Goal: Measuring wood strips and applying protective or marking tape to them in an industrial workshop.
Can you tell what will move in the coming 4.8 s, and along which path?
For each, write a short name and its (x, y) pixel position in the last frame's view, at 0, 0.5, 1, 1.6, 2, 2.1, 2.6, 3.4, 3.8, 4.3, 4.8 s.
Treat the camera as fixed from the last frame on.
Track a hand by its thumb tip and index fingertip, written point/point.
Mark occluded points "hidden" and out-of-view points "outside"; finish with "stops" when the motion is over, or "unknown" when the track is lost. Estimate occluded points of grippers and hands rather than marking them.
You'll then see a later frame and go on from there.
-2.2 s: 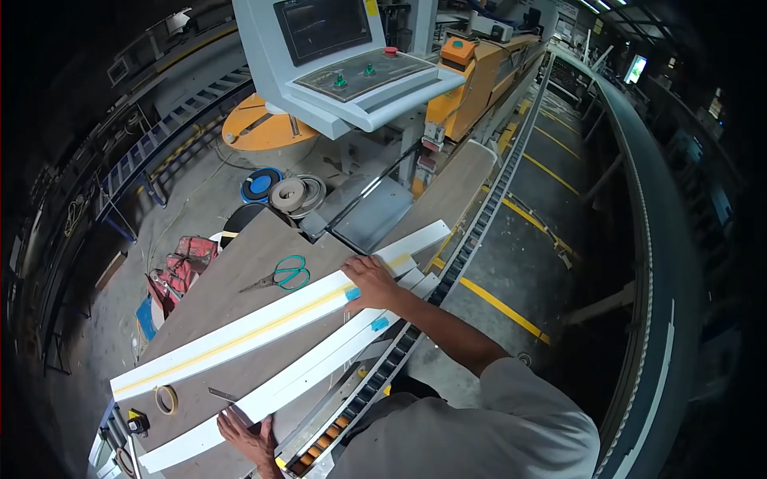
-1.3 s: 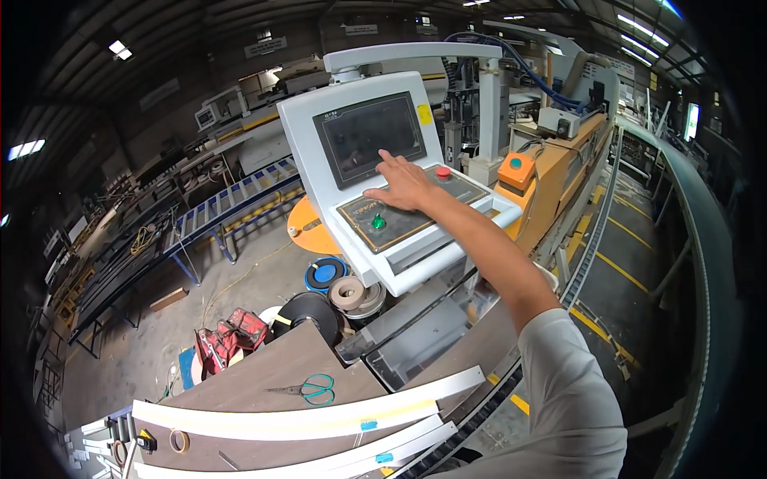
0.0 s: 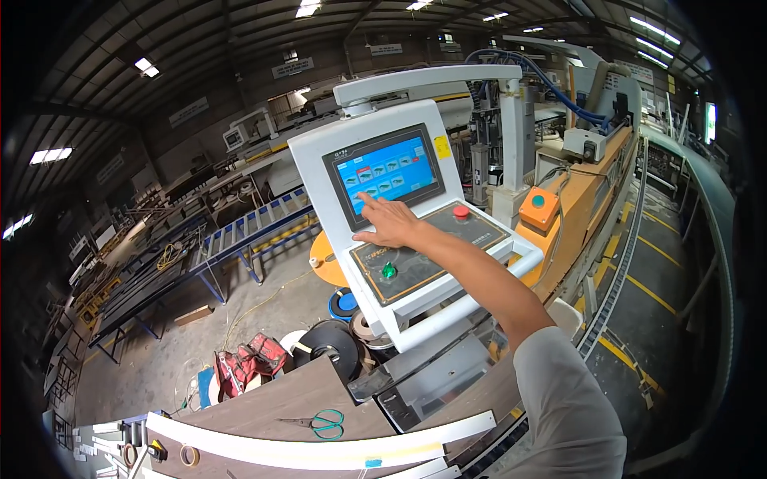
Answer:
right hand: (358, 240)/(369, 214) (362, 232)/(382, 216) (358, 232)/(379, 216) (367, 222)/(390, 209) (366, 223)/(390, 209) (367, 224)/(391, 211) (375, 215)/(400, 208) (378, 212)/(403, 206) (380, 202)/(404, 195) (358, 219)/(380, 202) (357, 219)/(384, 206)

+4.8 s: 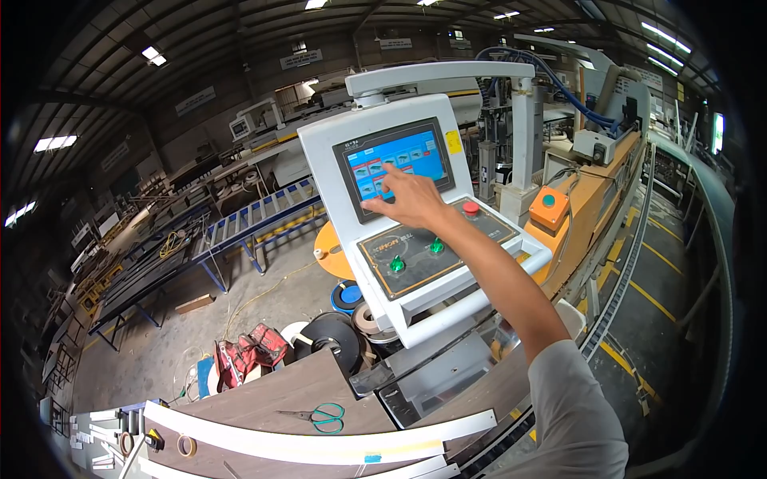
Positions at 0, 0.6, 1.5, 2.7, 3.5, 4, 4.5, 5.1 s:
white wood strip with blue label: (422, 471) (422, 471) outside outside outside outside outside outside
plain white wood strip: (417, 465) (417, 465) (417, 465) outside outside outside stops
right hand: (367, 211)/(393, 199) (435, 428)/(446, 411) (437, 449)/(438, 419) outside/(382, 466) outside/(419, 470) outside/(437, 469) outside/(433, 472) outside/(432, 461)

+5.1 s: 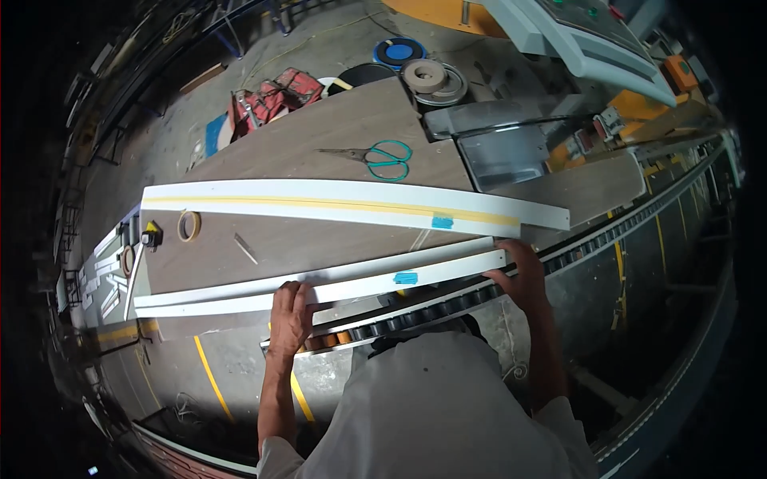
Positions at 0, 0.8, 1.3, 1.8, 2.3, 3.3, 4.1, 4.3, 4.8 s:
white wood strip with blue label: (321, 293) (290, 271) (291, 286) (283, 286) (290, 302) (103, 357) (260, 299) (275, 283) (284, 283)
plain white wood strip: (321, 277) (321, 277) (259, 287) (264, 291) (269, 295) stops
left hand: (310, 306)/(307, 283) (324, 284)/(309, 260) (333, 299)/(312, 276) (338, 302)/(317, 282) (336, 317)/(315, 304) (88, 383)/(115, 374) (176, 328)/(186, 314) (204, 310)/(216, 301) (296, 327)/(255, 291)
right hand: (490, 274)/(501, 248) (490, 264)/(490, 237) (494, 283)/(493, 257) (503, 275)/(508, 249) (508, 292)/(504, 267) (408, 343)/(409, 333) (416, 344)/(420, 323) (432, 319)/(433, 300) (434, 302)/(436, 283)

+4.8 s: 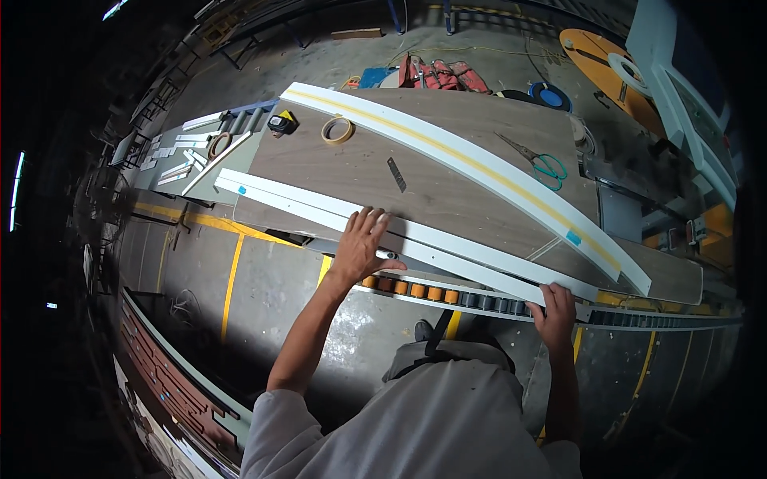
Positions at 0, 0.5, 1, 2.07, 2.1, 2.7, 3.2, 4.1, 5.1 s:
white wood strip with blue label: (378, 237) (424, 242) (452, 244) (400, 235) (400, 235) (386, 264) (386, 264) (386, 264) (461, 244)
plain white wood strip: (398, 226) (428, 227) (453, 232) (408, 219) (407, 219) (395, 250) stops
roll of yellow masking tape: (337, 131) (337, 131) (337, 131) (337, 131) (337, 131) (337, 131) (407, 177) (451, 247) (454, 234)
left hand: (404, 269)/(385, 216) (407, 251)/(391, 205) (455, 265)/(446, 216) (515, 280)/(506, 235) (521, 280)/(512, 237) (367, 145)/(349, 134) (387, 185)/(391, 188) (459, 253)/(447, 257) (470, 238)/(454, 230)
right hand: (530, 307)/(543, 288) (528, 285)/(547, 270) (553, 288)/(573, 273) (558, 293)/(573, 277) (559, 294)/(573, 278) (582, 318)/(592, 314) (503, 244)/(505, 240) (566, 283)/(562, 286) (564, 274)/(568, 277)

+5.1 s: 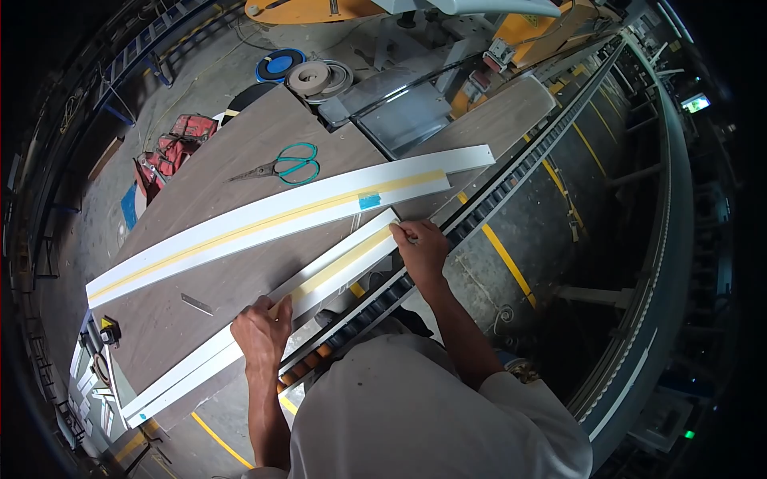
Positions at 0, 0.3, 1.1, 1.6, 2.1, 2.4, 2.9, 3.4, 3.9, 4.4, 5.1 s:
white wood strip with blue label: (285, 313) (287, 314) (292, 310) (280, 318) (277, 324) (256, 336) (253, 340) (233, 353) (227, 358) (228, 357) (263, 333)
plain white wood strip: (278, 296) (278, 296) (286, 291) (273, 302) (269, 308) (247, 321) (241, 322) (220, 336) (216, 342) (216, 341) (254, 315)
roll of yellow masking tape: (271, 315) hidden hidden hidden hidden hidden (170, 377) hidden hidden hidden hidden
left hand: (286, 301)/(270, 306) (286, 300)/(270, 305) (295, 296)/(277, 311) (296, 296)/(280, 309) (300, 294)/(284, 307) (301, 291)/(288, 307) (189, 364)/(188, 369) (201, 364)/(189, 377) (208, 360)/(191, 370) stops
right hand: (394, 229)/(401, 227) (401, 235)/(417, 204) (398, 255)/(381, 235) (384, 274)/(382, 237) (343, 298)/(340, 260) (334, 304)/(322, 275) (355, 284)/(337, 264) (275, 338)/(249, 304) (258, 348)/(231, 331) (258, 349)/(234, 336) (310, 315)/(305, 273)

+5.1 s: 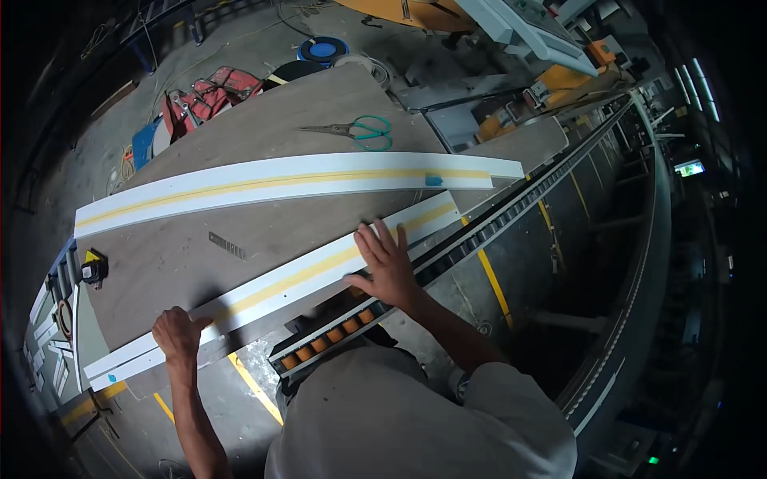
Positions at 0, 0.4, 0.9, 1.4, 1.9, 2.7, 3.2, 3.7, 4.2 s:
white wood strip with blue label: (294, 293) (278, 303) (233, 322) (224, 326) (187, 344) (196, 337) (198, 336) (201, 334) (211, 331)
plain white wood strip: (288, 272) (270, 281) (224, 304) (214, 305) (177, 325) (188, 320) (190, 318) (193, 316) (204, 312)
roll of yellow masking tape: hidden hidden (192, 340) (109, 362) hidden hidden hidden hidden hidden
left hand: (206, 321)/(184, 325) (208, 324)/(185, 329) (224, 313)/(210, 323) (122, 356)/(123, 367) (137, 356)/(127, 363) (144, 353)/(136, 361) (147, 350)/(133, 358) stops
right hand: (348, 280)/(359, 235) (367, 287)/(387, 233) (249, 344)/(240, 297) (272, 327)/(251, 291) (210, 351)/(188, 311) (188, 355)/(167, 335) stops

